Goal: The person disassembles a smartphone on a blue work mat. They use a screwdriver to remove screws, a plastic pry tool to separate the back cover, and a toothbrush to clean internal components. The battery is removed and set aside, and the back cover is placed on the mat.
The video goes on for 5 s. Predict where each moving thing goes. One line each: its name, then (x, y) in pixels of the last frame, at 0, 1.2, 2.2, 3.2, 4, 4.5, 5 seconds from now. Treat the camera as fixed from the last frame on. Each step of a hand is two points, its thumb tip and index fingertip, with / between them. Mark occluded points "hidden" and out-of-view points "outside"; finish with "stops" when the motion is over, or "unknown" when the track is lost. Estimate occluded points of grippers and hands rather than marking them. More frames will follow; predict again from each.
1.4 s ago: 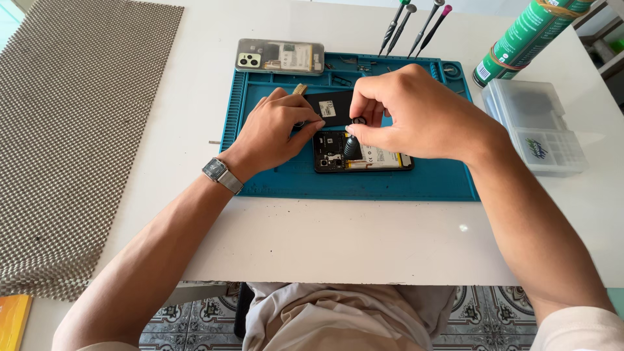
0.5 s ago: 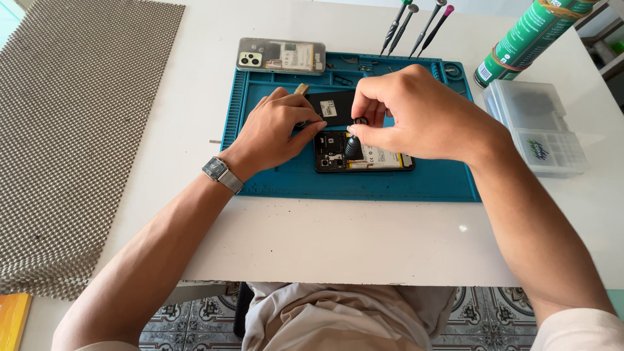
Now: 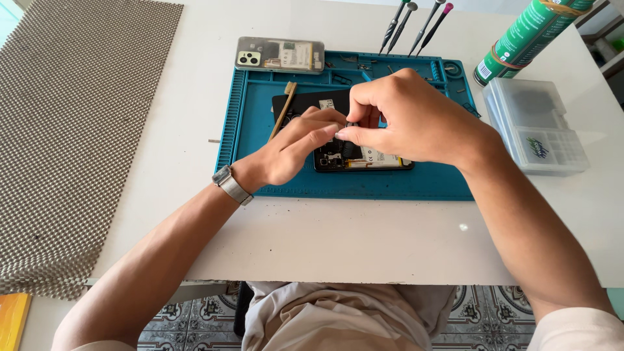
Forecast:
left hand: (330, 127)/(346, 135) (325, 120)/(353, 104) (318, 102)/(330, 136) (353, 161)/(353, 145) (334, 114)/(359, 120) (332, 105)/(351, 126) (329, 106)/(349, 131)
right hand: (344, 137)/(360, 125) (348, 139)/(365, 125) (356, 145)/(373, 128) (359, 141)/(367, 127) (362, 140)/(368, 125) (363, 141)/(367, 125) (363, 138)/(372, 123)

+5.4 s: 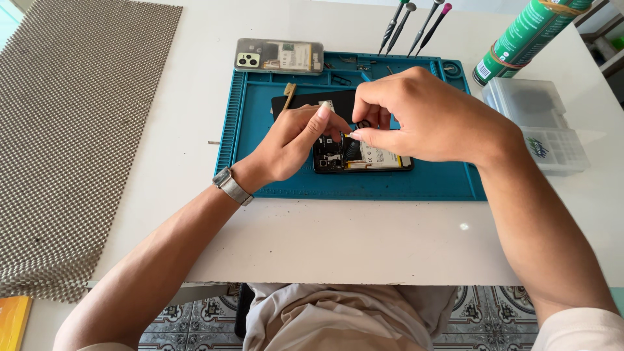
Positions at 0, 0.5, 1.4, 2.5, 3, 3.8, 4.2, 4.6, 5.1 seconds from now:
dark gray precision screwdriver: (355, 145) (354, 144) (355, 151) (355, 147) (355, 150) (355, 147) (355, 148) (356, 145) (368, 123)
left hand: (327, 108)/(348, 131) (325, 107)/(346, 132) (328, 111)/(347, 138) (330, 114)/(349, 138) (341, 132)/(342, 151) (349, 141)/(340, 146) (345, 135)/(348, 128) (341, 136)/(344, 138) (342, 170)/(349, 145)
right hand: (360, 138)/(369, 123) (359, 138)/(369, 122) (352, 147)/(381, 134) (358, 151)/(357, 137) (354, 144)/(369, 131) (358, 145)/(358, 126) (358, 147)/(357, 127) (362, 140)/(361, 122) (383, 113)/(380, 92)

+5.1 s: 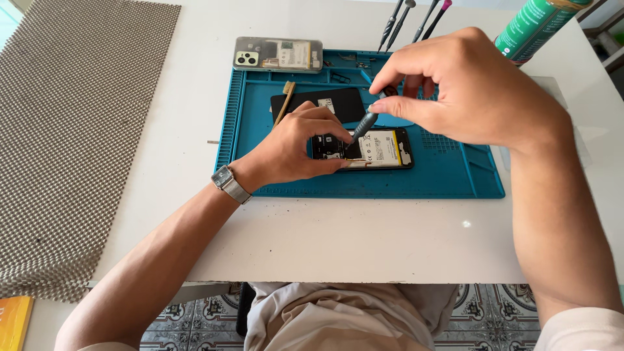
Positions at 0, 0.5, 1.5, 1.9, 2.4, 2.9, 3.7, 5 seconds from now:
dark gray precision screwdriver: (368, 121) (369, 121) (423, 107) (463, 105) (444, 111) (440, 114) stops
left hand: (342, 168)/(349, 143) (344, 165)/(346, 151) (302, 113)/(303, 111) (321, 120)/(317, 115) (343, 186)/(346, 120) (341, 186)/(347, 125) (300, 131)/(288, 98) (307, 133)/(315, 120)
right hand: (382, 111)/(380, 89) (382, 110)/(382, 88) (437, 96)/(440, 79) (477, 80)/(479, 80) (459, 92)/(463, 83) (452, 96)/(457, 87) (449, 98)/(455, 89) (441, 107)/(446, 83)

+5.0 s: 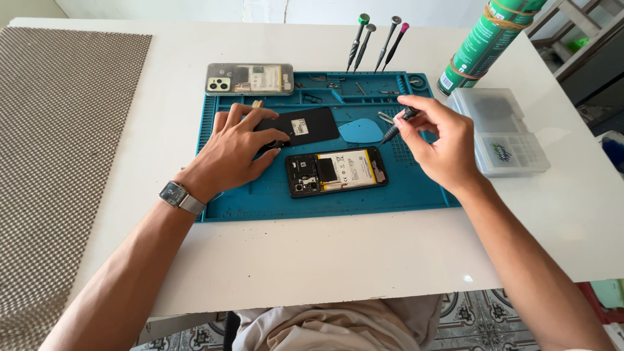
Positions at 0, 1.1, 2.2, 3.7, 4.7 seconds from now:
dark gray precision screwdriver: (395, 129) (392, 120) (396, 122) (406, 107) (401, 131)
left hand: (278, 154)/(284, 141) (279, 155)/(285, 141) (280, 155)/(285, 141) (308, 183)/(309, 151) (291, 192)/(307, 170)
right hand: (399, 121)/(401, 100) (392, 125)/(400, 98) (393, 120)/(412, 105) (402, 117)/(404, 85) (382, 139)/(382, 123)

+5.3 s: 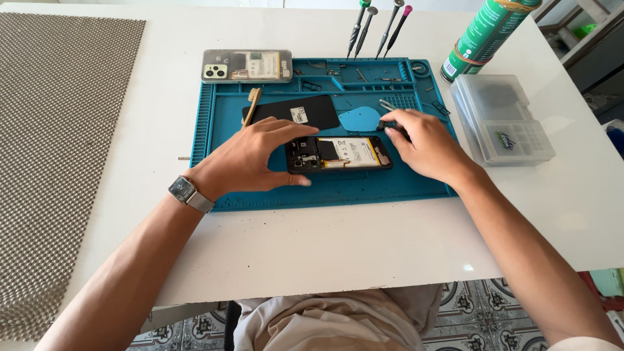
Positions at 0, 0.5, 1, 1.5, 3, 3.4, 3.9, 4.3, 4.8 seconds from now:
opened black smartphone with exposed battery: (339, 154) (347, 141) (338, 133) (311, 128) (306, 142) (307, 155) (308, 155) (308, 156) (310, 160)
dark gray precision screwdriver: (395, 127) hidden hidden hidden (409, 139) stops
left hand: (306, 188)/(314, 128) (309, 157)/(308, 113) (290, 110)/(296, 89) (275, 104)/(275, 87) (275, 109)/(281, 115) (279, 117)/(286, 122) (276, 124)/(292, 97) (272, 142)/(299, 105) (277, 151)/(299, 113)
right hand: (386, 130)/(382, 120) (388, 165)/(371, 132) (359, 157)/(352, 150) (395, 139)/(369, 128) (353, 182)/(352, 172) (350, 189)/(346, 174) (348, 193)/(338, 170) (345, 197)/(330, 164) (350, 158)/(345, 143)

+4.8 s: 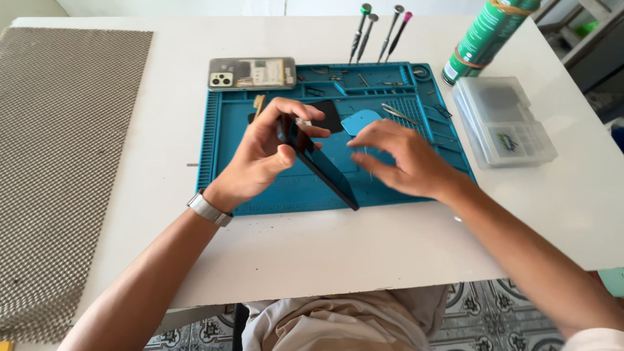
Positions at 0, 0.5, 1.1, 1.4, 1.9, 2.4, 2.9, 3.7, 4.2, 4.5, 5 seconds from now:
light blue plastic pry tool: (360, 122) (361, 131) (332, 141) (347, 134) (344, 134) (340, 138) (339, 148) (316, 131) (306, 131) (303, 137) (313, 133)
left hand: (286, 155)/(307, 119) (288, 151)/(306, 126) (298, 157)/(309, 125) (317, 167)/(312, 124) (319, 169)/(312, 123) (318, 169)/(312, 124) (322, 176)/(312, 134) (321, 169)/(305, 134) (322, 176)/(304, 138) (319, 180)/(305, 142) (310, 163)/(297, 128)
right hand: (356, 162)/(352, 147) (359, 136)/(365, 121) (348, 139)/(346, 112) (360, 133)/(359, 127) (355, 139)/(365, 122) (354, 145)/(366, 128) (339, 164)/(353, 158) (326, 139)/(344, 135) (326, 137)/(343, 135) (321, 145)/(341, 143) (325, 142)/(333, 133)

